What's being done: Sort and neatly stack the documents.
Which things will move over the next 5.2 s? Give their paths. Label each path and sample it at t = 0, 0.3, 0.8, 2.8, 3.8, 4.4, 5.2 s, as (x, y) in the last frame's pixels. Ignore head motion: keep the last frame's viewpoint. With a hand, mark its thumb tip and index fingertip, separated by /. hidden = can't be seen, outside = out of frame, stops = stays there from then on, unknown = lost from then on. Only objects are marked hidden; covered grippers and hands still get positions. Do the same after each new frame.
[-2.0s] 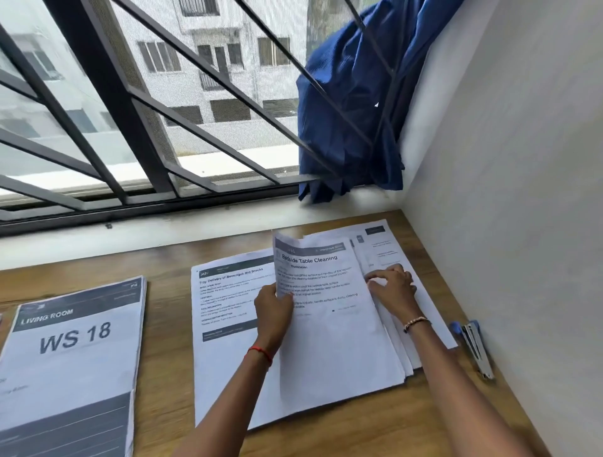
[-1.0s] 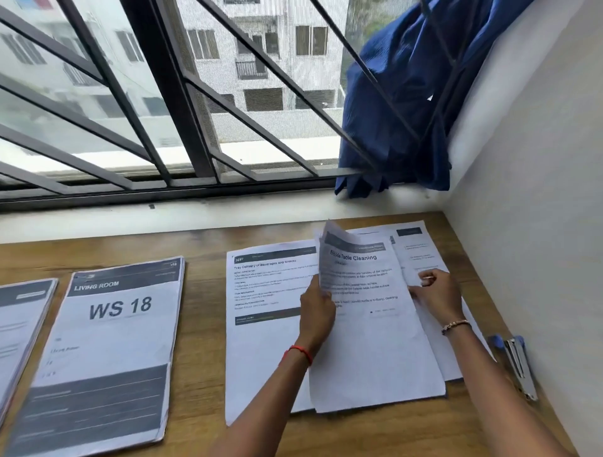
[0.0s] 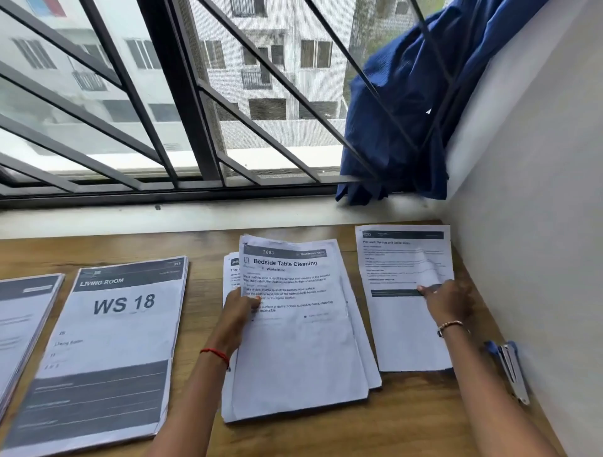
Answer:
Bedside Table Cleaning paper stack: (299, 325) (291, 324) (203, 310) (339, 285) (409, 304) (402, 303) (402, 303)
Pre-wash Sorting printed sheet: (411, 295) (412, 301) (355, 293) (263, 344) hidden hidden hidden
paper stack with thin dark stripes: (231, 292) (231, 292) (231, 292) (231, 292) (231, 292) (231, 292) (249, 348)
left hand: (260, 304)/(268, 292) (251, 301)/(258, 289) (151, 306)/(153, 290) (296, 272)/(290, 251) (366, 292)/(361, 275) (348, 280)/(334, 258) (239, 301)/(239, 292)
right hand: (417, 289)/(434, 293) (426, 291)/(436, 292) (365, 274)/(381, 258) (373, 272)/(371, 262) (435, 293)/(440, 272) (418, 274)/(424, 267) (301, 300)/(310, 298)

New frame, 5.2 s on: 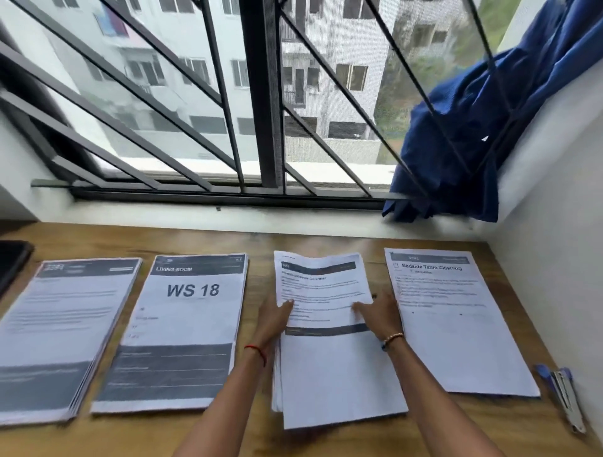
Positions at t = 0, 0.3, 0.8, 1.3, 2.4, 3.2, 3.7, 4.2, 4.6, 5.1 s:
Bedside Table Cleaning paper stack: (452, 316) (452, 316) (452, 316) (452, 316) (452, 316) (452, 316) (452, 316) (452, 316) (445, 318) (440, 319)
paper stack with thin dark stripes: (330, 332) (318, 304) (307, 264) (312, 271) (318, 324) (316, 325) (310, 327) (304, 328) stops
left hand: (297, 297)/(295, 290) (281, 274)/(283, 263) (261, 262)/(257, 251) (262, 264)/(265, 260) (272, 318)/(269, 304) (270, 317)/(271, 308) (264, 322)/(256, 308) (313, 305)/(297, 279) (381, 299)/(379, 289) (397, 305)/(405, 315)
right hand: (352, 304)/(362, 302) (339, 275)/(363, 270) (327, 275)/(338, 266) (331, 285)/(336, 281) (349, 320)/(356, 313) (349, 317)/(361, 313) (346, 320)/(351, 313) (390, 305)/(397, 298) (458, 305)/(480, 302) (467, 308)/(479, 311)

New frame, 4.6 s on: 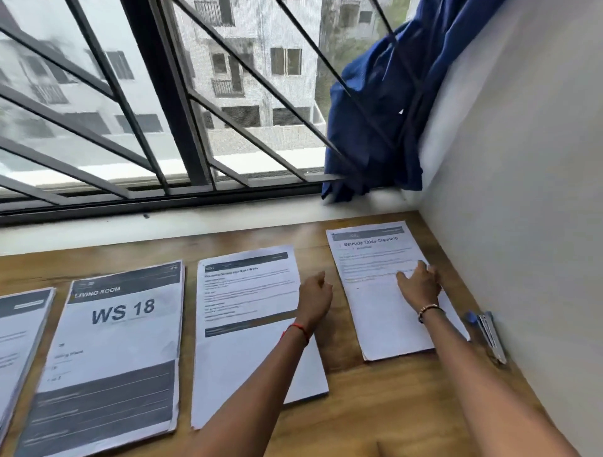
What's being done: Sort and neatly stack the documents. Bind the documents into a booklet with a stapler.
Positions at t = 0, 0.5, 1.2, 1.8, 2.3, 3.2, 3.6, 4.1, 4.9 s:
Bedside Table Cleaning paper stack: (388, 287) (384, 289) (371, 304) stops
Living Room WS 18 paper stack: (111, 351) (111, 351) (111, 351) (111, 351) (125, 351) (123, 350) stops
blue and silver stapler: (489, 335) (489, 335) (489, 335) (489, 335) (489, 335) (489, 335) (489, 335) (489, 335) (486, 324)
left hand: (325, 282)/(324, 272) (343, 284)/(350, 292) (323, 307)/(327, 313) (154, 321)/(148, 313) (63, 342)/(52, 318) (66, 339)/(69, 331) (71, 318)/(57, 299) (220, 326)/(210, 288) (428, 318)/(423, 299)
right hand: (398, 273)/(416, 267) (407, 274)/(417, 275) (398, 288)/(409, 283) (227, 287)/(230, 281) (171, 302)/(182, 302) (171, 308)/(178, 306) (161, 296)/(168, 303) (253, 322)/(273, 295) (486, 322)/(496, 328)

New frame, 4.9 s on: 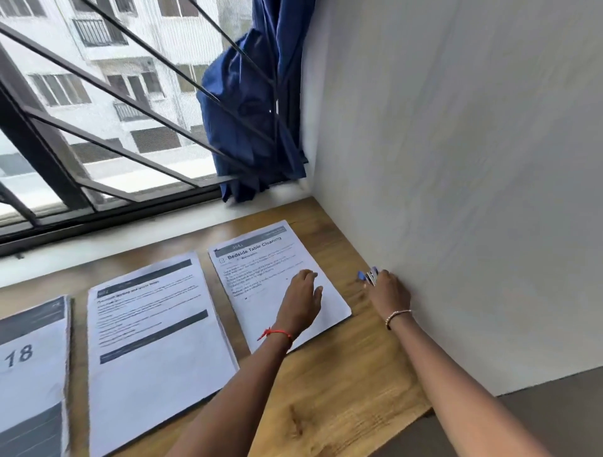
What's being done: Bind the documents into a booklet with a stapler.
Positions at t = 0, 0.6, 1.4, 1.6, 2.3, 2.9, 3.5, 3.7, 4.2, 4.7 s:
Bedside Table Cleaning paper stack: (273, 281) (281, 289) (282, 291) (281, 290) (278, 287) stops
blue and silver stapler: (370, 277) (302, 234) (250, 245) (251, 245) (236, 232) (230, 220) (231, 205) (239, 203) (230, 209) (225, 220)
left hand: (319, 284)/(316, 269) (227, 273)/(222, 270) (218, 252)/(223, 256) (219, 248)/(222, 252) (213, 248)/(215, 246) stops
right hand: (368, 275)/(378, 278) (299, 242)/(298, 236) (252, 246)/(247, 245) (253, 245)/(247, 246) (239, 239)/(235, 235) (234, 226)/(218, 218) (229, 204)/(234, 203) (236, 199)/(243, 199) (220, 193)/(231, 208) (212, 205)/(224, 218)

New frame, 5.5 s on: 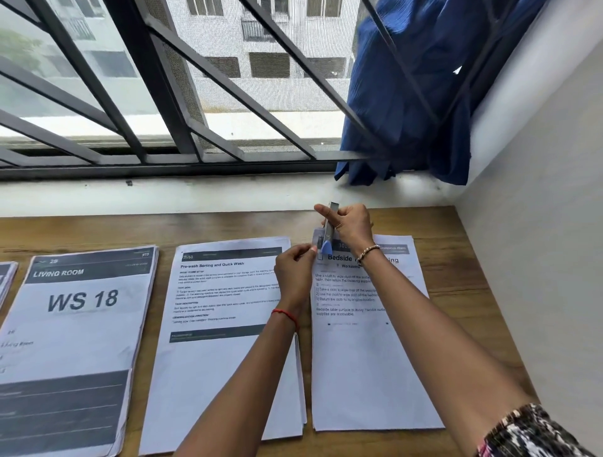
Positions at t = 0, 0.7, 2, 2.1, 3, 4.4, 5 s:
Bedside Table Cleaning paper stack: (372, 328) (371, 325) (386, 314) stops
blue and silver stapler: (329, 229) (323, 228) (329, 269) (307, 268) (285, 245) (196, 233) (202, 219)
left hand: (315, 249)/(318, 246) (328, 247)/(325, 254) (261, 262)/(254, 245) (226, 265)/(214, 250) (175, 267)/(183, 259) (174, 261)/(185, 256) (177, 256)/(183, 251)
right hand: (311, 204)/(325, 229) (307, 205)/(330, 228) (314, 262)/(322, 262) (296, 262)/(300, 263) (285, 259)/(290, 251) (193, 244)/(193, 237) (200, 186)/(191, 198)

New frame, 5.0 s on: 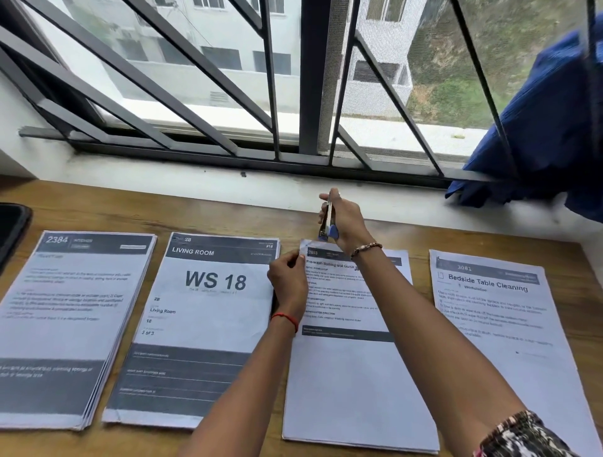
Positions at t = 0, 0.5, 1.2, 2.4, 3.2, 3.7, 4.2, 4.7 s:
blue and silver stapler: (328, 221) (313, 226) (309, 234) (310, 237) (278, 228) (280, 238) (274, 232) (194, 231)
left hand: (301, 253)/(303, 248) (300, 252)/(301, 248) (299, 250)/(293, 243) (320, 254)/(310, 256) (232, 253)/(228, 242) (163, 263)/(168, 250) (168, 254)/(170, 259) (170, 251)/(174, 246)
right hand: (333, 190)/(319, 199) (320, 197)/(311, 205) (306, 206)/(302, 219) (301, 217)/(304, 230) (261, 227)/(266, 223) (272, 248)/(279, 249) (272, 241)/(277, 238) (186, 243)/(195, 243)

